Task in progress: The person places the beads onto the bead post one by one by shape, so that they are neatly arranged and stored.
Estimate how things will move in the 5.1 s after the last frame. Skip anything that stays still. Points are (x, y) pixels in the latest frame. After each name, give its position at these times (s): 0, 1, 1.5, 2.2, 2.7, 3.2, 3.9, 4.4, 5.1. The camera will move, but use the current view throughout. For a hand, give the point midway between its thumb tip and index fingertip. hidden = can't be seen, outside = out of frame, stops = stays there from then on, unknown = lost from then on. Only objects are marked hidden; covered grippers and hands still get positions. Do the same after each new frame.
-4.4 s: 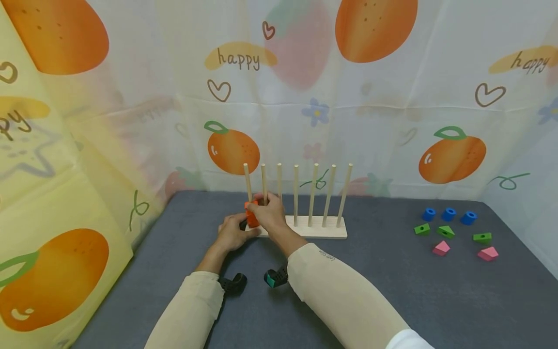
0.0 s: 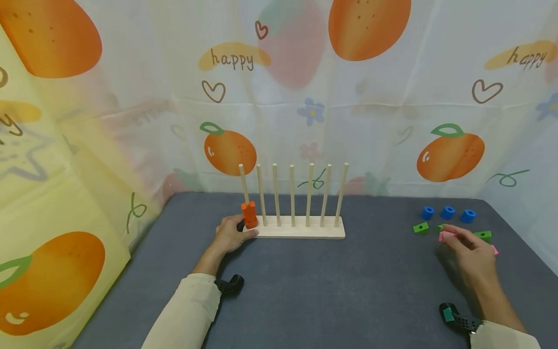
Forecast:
pink triangular bead: (446, 236) (415, 200) (382, 173) (315, 147) (283, 146) (271, 157) (274, 163) (274, 172) (276, 189)
right hand: (434, 229) (405, 199) (371, 174) (305, 150) (272, 147) (261, 157) (263, 164) (268, 165) (268, 186)

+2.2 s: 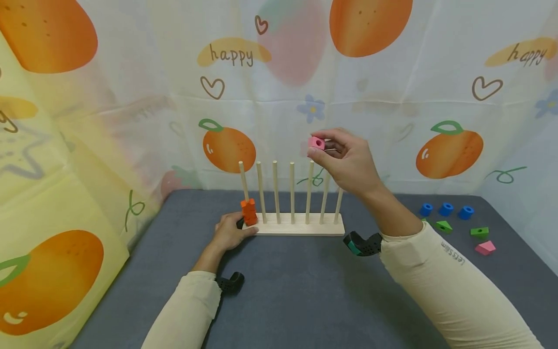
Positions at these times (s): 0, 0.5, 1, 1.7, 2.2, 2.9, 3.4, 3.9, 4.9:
pink triangular bead: (316, 144) (284, 143) (271, 155) (274, 161) (274, 170) (276, 186) (275, 204) (276, 217) (278, 220)
right hand: (306, 147) (273, 144) (261, 155) (263, 161) (268, 162) (268, 184) (269, 199) (272, 212) (287, 202)

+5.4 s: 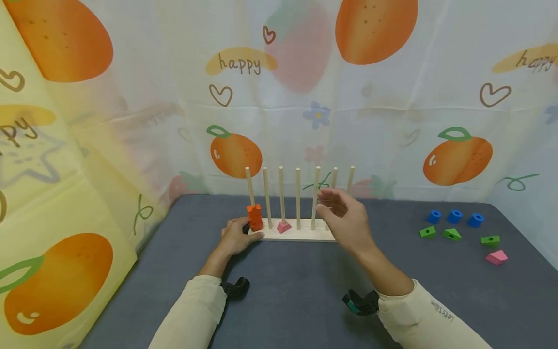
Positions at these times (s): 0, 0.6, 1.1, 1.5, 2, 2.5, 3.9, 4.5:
pink triangular bead: (497, 257) (497, 257) (497, 257) (497, 257) (497, 257) (497, 257) (484, 230) (491, 207)
right hand: (313, 198) (375, 190) (431, 199) (474, 201) (509, 225) (493, 241) (475, 225) (477, 202)

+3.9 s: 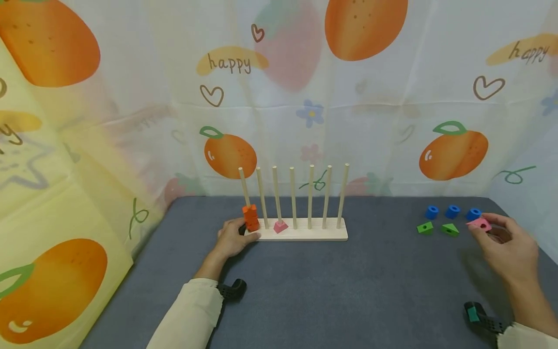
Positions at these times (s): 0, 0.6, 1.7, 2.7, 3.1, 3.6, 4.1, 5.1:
pink triangular bead: (480, 225) (485, 201) (394, 164) (295, 152) (279, 156) (272, 162) (273, 173) (276, 200)
right hand: (471, 220) (472, 196) (385, 165) (287, 153) (272, 156) (264, 163) (267, 170) (270, 199)

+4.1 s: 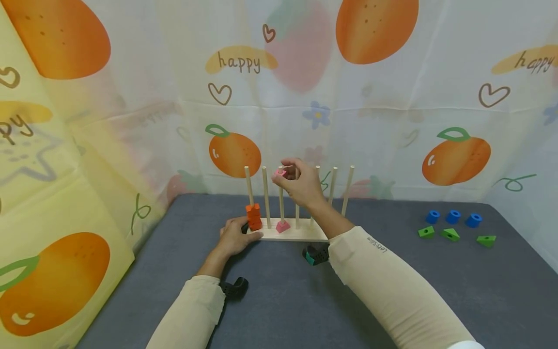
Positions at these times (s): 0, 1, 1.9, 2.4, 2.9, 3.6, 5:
pink triangular bead: (280, 173) (280, 199) (282, 216) stops
right hand: (273, 169) (274, 198) (276, 214) (284, 207) (306, 192) (381, 180) (423, 217)

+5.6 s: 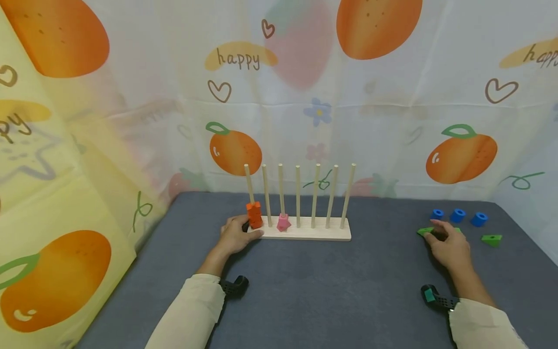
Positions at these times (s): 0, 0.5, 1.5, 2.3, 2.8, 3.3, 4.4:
green triangular bead: (425, 231) (429, 218) (417, 185) (377, 157) (342, 150) (320, 156) (312, 185)
right hand: (423, 225) (425, 215) (411, 187) (373, 156) (338, 148) (314, 154) (313, 177)

